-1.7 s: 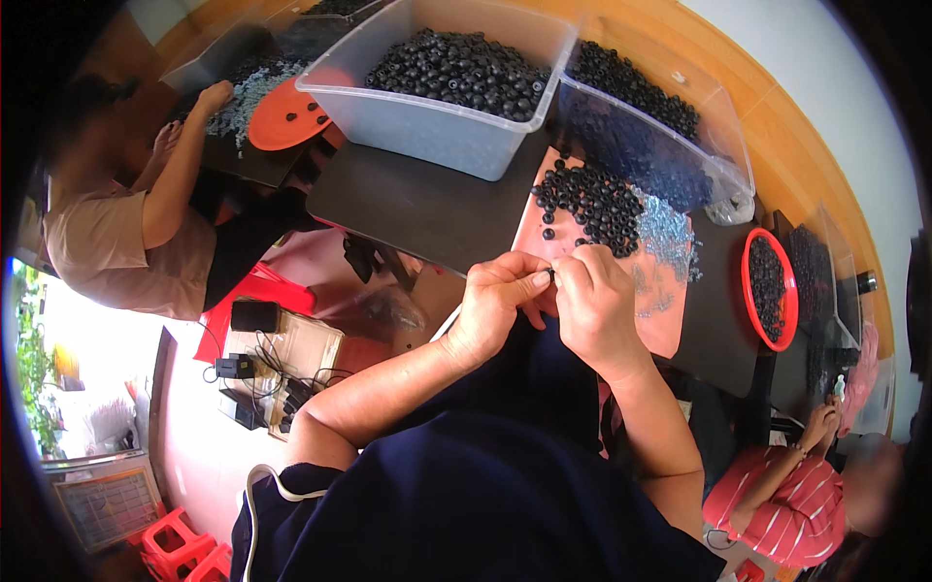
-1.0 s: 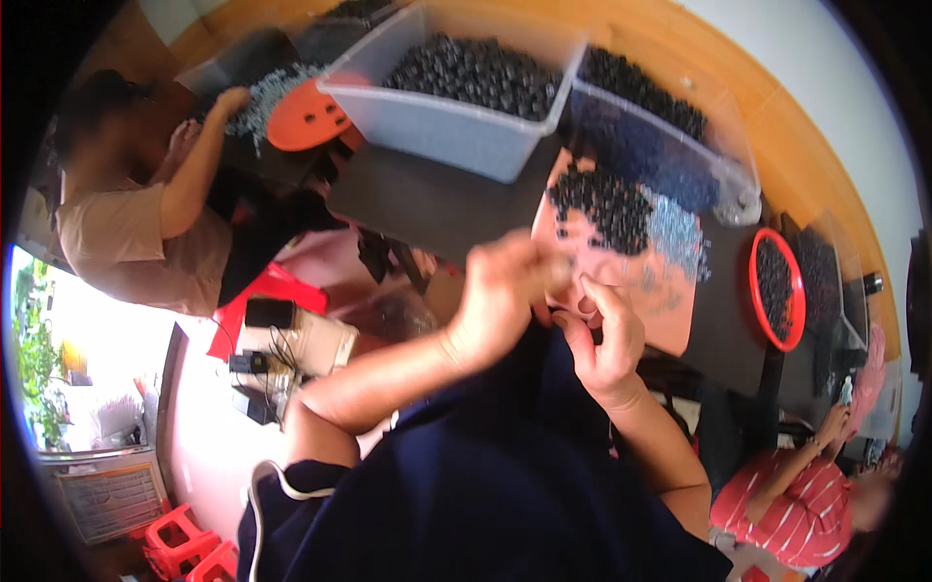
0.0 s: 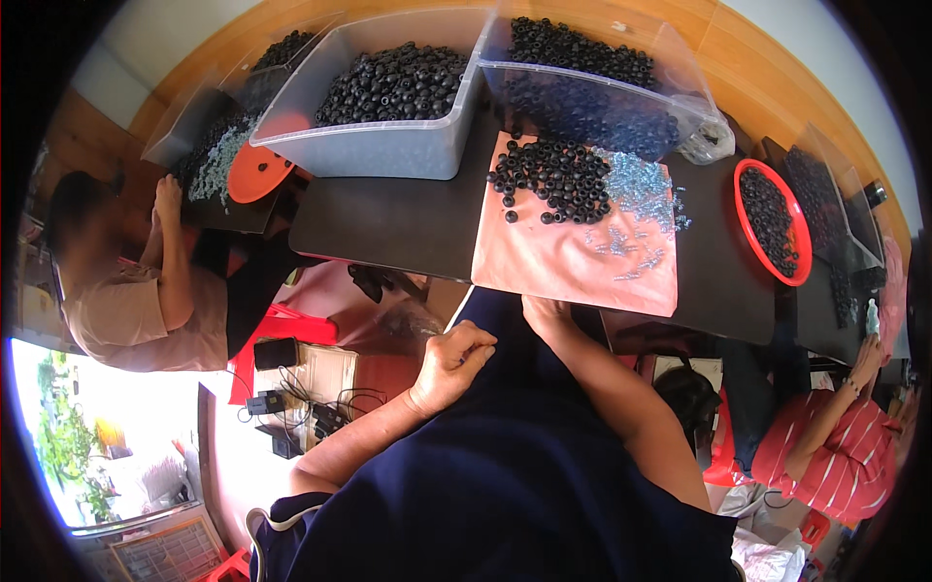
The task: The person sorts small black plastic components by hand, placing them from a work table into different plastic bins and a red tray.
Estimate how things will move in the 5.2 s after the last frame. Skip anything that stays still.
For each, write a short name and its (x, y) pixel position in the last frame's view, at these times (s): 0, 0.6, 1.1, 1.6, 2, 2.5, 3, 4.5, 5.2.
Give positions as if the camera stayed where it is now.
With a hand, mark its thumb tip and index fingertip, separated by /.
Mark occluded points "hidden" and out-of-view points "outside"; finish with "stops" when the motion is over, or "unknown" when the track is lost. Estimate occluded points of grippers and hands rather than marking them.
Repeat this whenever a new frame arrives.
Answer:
small black plastic component: hidden (541, 337) (554, 328) (553, 326) (550, 306) (545, 306) (547, 302) hidden (537, 252)
left hand: (489, 350)/(491, 342) (530, 341)/(539, 339) (546, 326)/(562, 330) (546, 322)/(554, 318) (543, 311)/(553, 308) (539, 313)/(550, 308) (539, 309)/(550, 306) (536, 267)/(545, 263) (537, 259)/(537, 258)
right hand: (524, 275)/(531, 249) (538, 346)/(546, 328) (560, 333)/(566, 316) (554, 332)/(561, 315) (601, 235)/(608, 231) (601, 238)/(602, 231) (602, 238)/(603, 234) (539, 283)/(529, 263) (551, 187)/(543, 178)

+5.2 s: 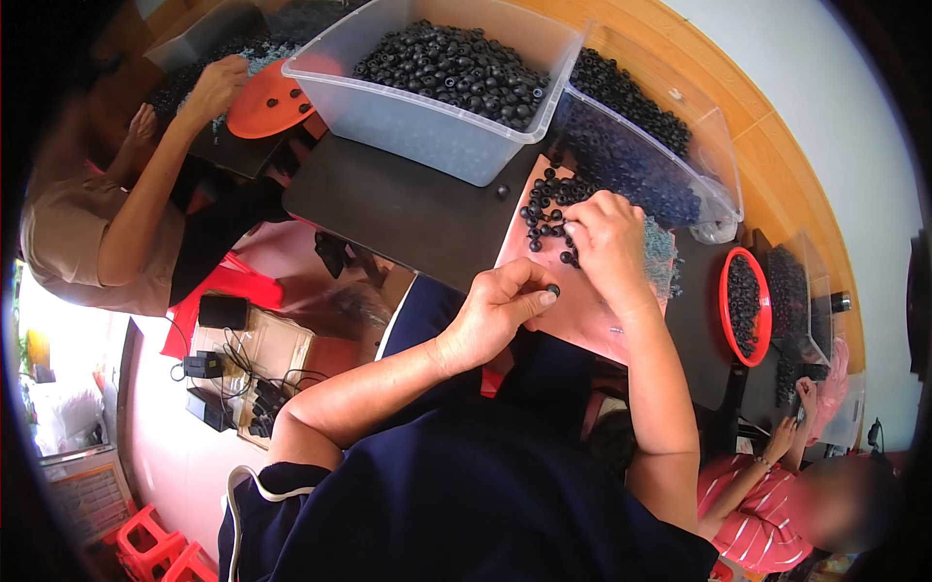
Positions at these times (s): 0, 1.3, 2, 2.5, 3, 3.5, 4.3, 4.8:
small black plastic component: (553, 290) (551, 293) (513, 230) (537, 244) (546, 269) (550, 283) (541, 306) hidden
small black plastic cap: hidden hidden (528, 273) (546, 267) (565, 261) hidden hidden hidden
left hand: (553, 297)/(550, 295) (551, 301)/(550, 298) (506, 232)/(517, 230) (524, 241)/(535, 242) (538, 267)/(545, 267) (543, 282)/(546, 283) (533, 302)/(535, 305) (524, 179)/(515, 171)
right hand: (574, 226)/(571, 216) (554, 219)/(550, 217) (534, 280)/(536, 275) (514, 321)/(507, 308) (572, 266)/(569, 265) (563, 282)/(564, 280) (541, 312)/(554, 315) (563, 267)/(577, 254)

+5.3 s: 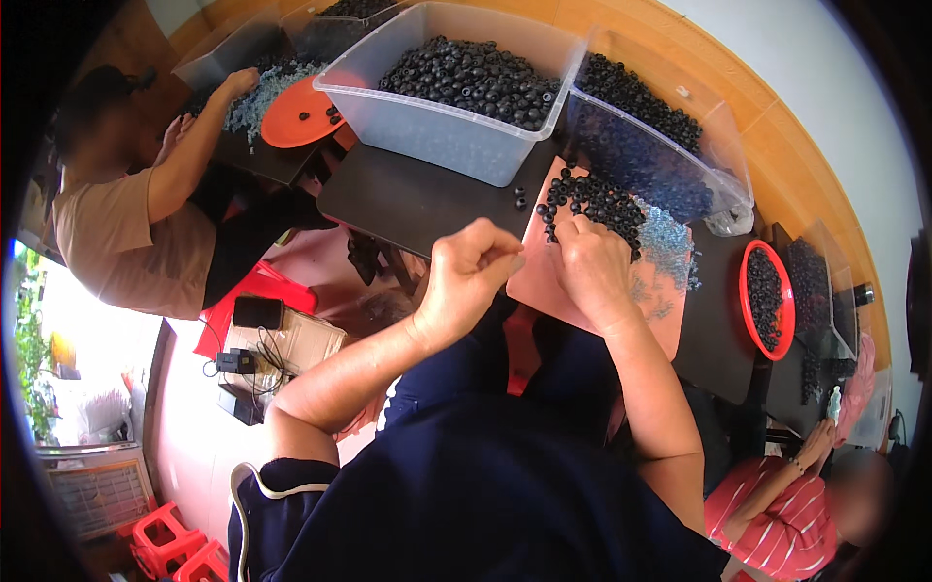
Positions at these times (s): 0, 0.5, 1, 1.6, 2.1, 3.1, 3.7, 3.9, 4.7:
small black plastic component: hidden (560, 259) (566, 300) (556, 296) (557, 297) (563, 300) (566, 305) (567, 303) (562, 274)
left hand: (519, 259)/(514, 253) (525, 282)/(526, 282) (558, 307)/(561, 301) (553, 301)/(558, 295) (554, 303)/(556, 299) (561, 306)/(563, 302) (563, 312)/(566, 311) (565, 308)/(566, 307) (559, 279)/(560, 277)
right hand: (557, 247)/(568, 241) (566, 265)/(574, 258) (574, 309)/(581, 294) (667, 320)/(673, 314) (628, 291)/(634, 286) (576, 303)/(583, 293) (579, 309)/(582, 300) (575, 309)/(577, 300) (585, 215)/(580, 206)

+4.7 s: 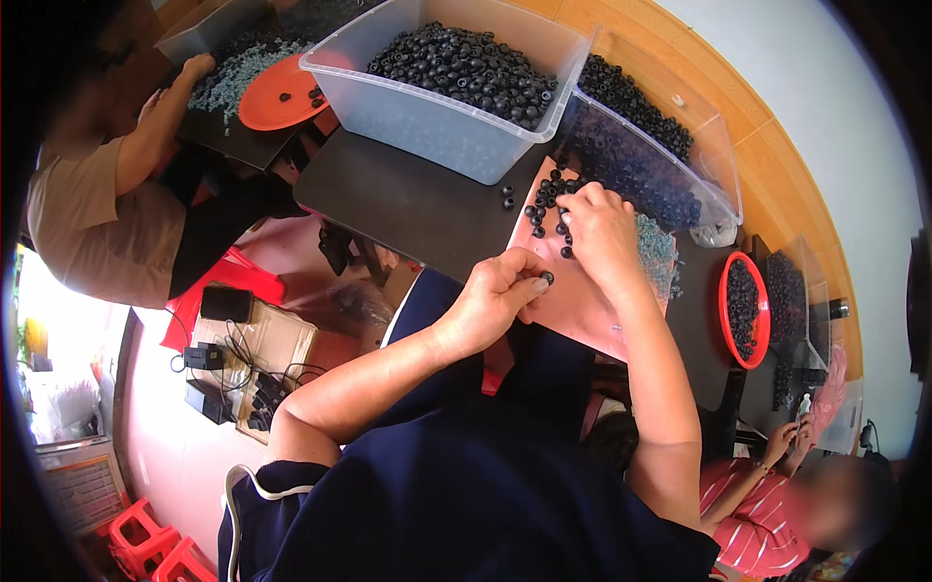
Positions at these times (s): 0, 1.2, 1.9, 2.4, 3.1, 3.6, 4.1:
small black plastic component: (548, 278) (543, 275) (525, 231) (530, 256) (544, 277) (545, 283) (547, 285)
left hand: (545, 284)/(545, 280) (540, 277)/(540, 277) (515, 231)/(530, 236) (523, 256)/(530, 258) (536, 281)/(543, 274) (539, 285)/(543, 283) (540, 283)/(541, 284)
right hand: (571, 218)/(566, 208) (566, 206)/(567, 196) (498, 307)/(504, 298) (502, 320)/(505, 312) (555, 275)/(553, 267) (555, 281)/(554, 279) (558, 286)/(558, 279)

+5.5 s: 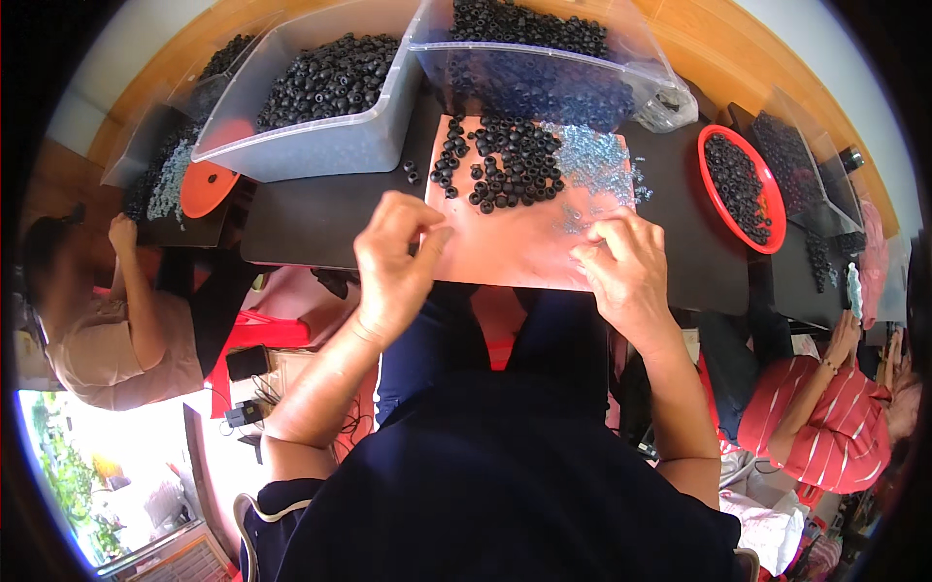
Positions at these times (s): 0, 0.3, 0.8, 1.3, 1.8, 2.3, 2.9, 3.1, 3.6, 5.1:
small black plastic component: hidden hidden hidden (463, 227) (459, 222) (472, 226) (490, 233) (489, 230) (492, 234) (510, 248)
left hand: (438, 228)/(433, 221) (460, 229)/(459, 225) (480, 209)/(475, 204) (461, 235)/(462, 216) (460, 236)/(456, 222) (460, 219)/(455, 205) (482, 234)/(491, 234) (478, 231)/(490, 233) (480, 233)/(495, 237) (498, 249)/(516, 250)
right hand: (593, 262)/(592, 258) (577, 243)/(581, 237) (572, 242)/(573, 232) (531, 243)/(531, 238) (523, 235)/(521, 231) (509, 218)/(517, 214) (502, 234)/(499, 220) (502, 238)/(503, 216) (501, 247)/(503, 227) (513, 256)/(513, 236)

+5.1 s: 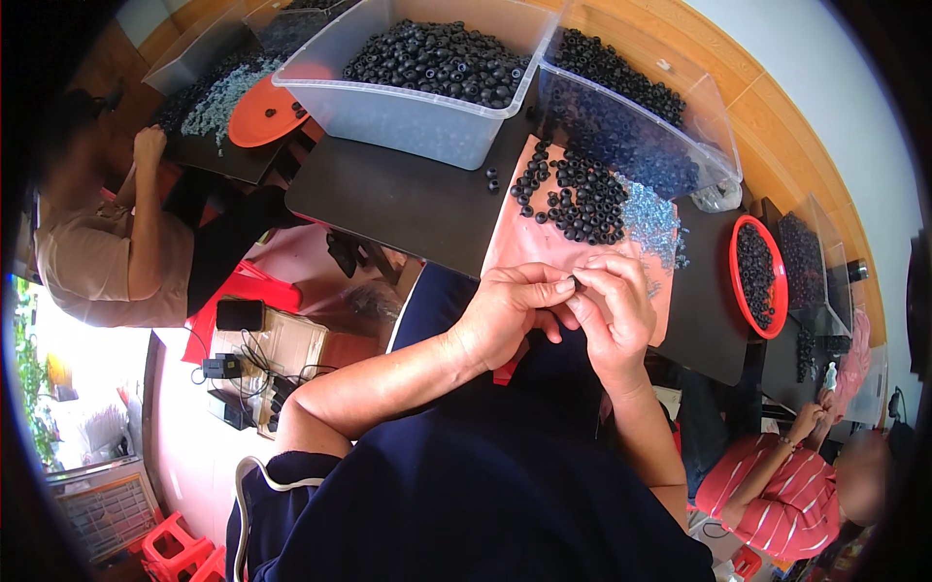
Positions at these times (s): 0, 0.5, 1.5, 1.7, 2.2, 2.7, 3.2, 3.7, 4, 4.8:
small black plastic component: (574, 281) (546, 247) (515, 172) (516, 173) (520, 212) (528, 229) (544, 253) (546, 258) stops
left hand: (563, 279)/(574, 284) (538, 247)/(545, 248) (500, 178)/(513, 174) (505, 178)/(520, 177) (509, 216)/(520, 216) (519, 230)/(528, 232) (536, 253)/(544, 252) (539, 260)/(544, 258) stops
right hand: (574, 289)/(584, 272) (571, 193)/(568, 189) (523, 248)/(525, 239) (505, 257)/(515, 248) (508, 282)/(511, 274) (507, 296)/(513, 290) (558, 247)/(554, 239) (559, 254)/(556, 247) (558, 259)/(559, 256) (561, 263)/(563, 259)

